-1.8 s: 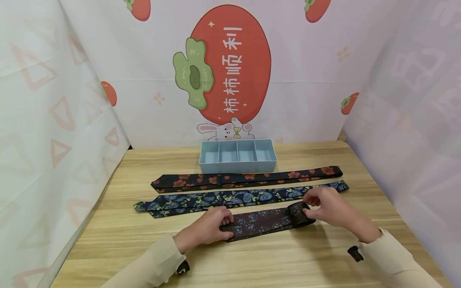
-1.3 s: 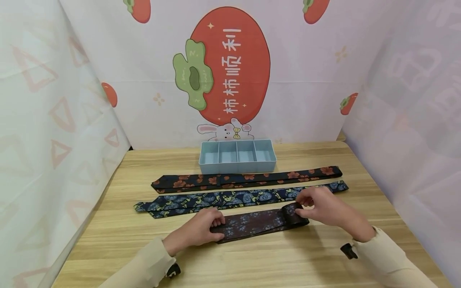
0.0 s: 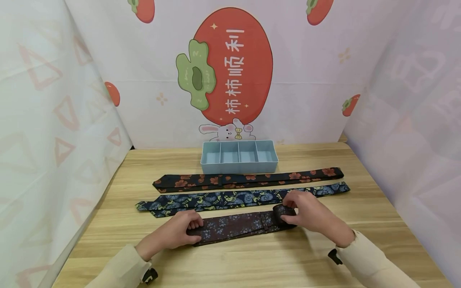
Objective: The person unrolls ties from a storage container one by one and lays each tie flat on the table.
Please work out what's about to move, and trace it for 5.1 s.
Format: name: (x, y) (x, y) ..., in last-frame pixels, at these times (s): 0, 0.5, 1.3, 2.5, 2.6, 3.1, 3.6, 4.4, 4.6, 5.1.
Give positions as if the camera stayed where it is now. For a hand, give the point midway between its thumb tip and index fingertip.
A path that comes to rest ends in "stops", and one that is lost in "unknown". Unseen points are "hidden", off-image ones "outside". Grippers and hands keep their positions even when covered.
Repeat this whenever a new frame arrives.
maroon tie with blue flowers: (241, 226) (243, 225) (244, 225) (247, 224) (248, 224) (253, 223) (258, 222) (247, 224) stops
right hand: (283, 215) (287, 214) (284, 214) (291, 214) (292, 213) (309, 211) (325, 210) (302, 213) (298, 214) (308, 212)

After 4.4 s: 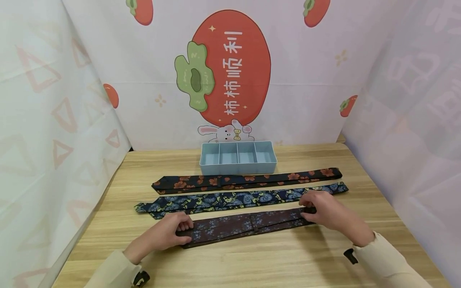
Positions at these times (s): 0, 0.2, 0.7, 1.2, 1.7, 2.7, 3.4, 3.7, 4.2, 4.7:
left hand: (192, 236) (186, 237) (183, 237) (184, 237) (184, 237) (184, 237) (183, 238) (180, 238) (174, 239) unknown
right hand: (301, 213) (297, 214) (307, 212) (323, 210) (317, 208) (331, 207) (340, 204) (328, 207) (330, 206) (345, 205)

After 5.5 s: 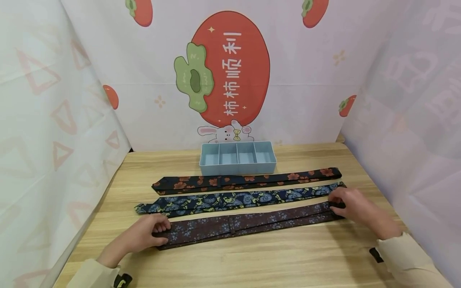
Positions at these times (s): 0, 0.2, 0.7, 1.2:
right hand: (332, 208) (335, 207) (348, 203) (364, 206)

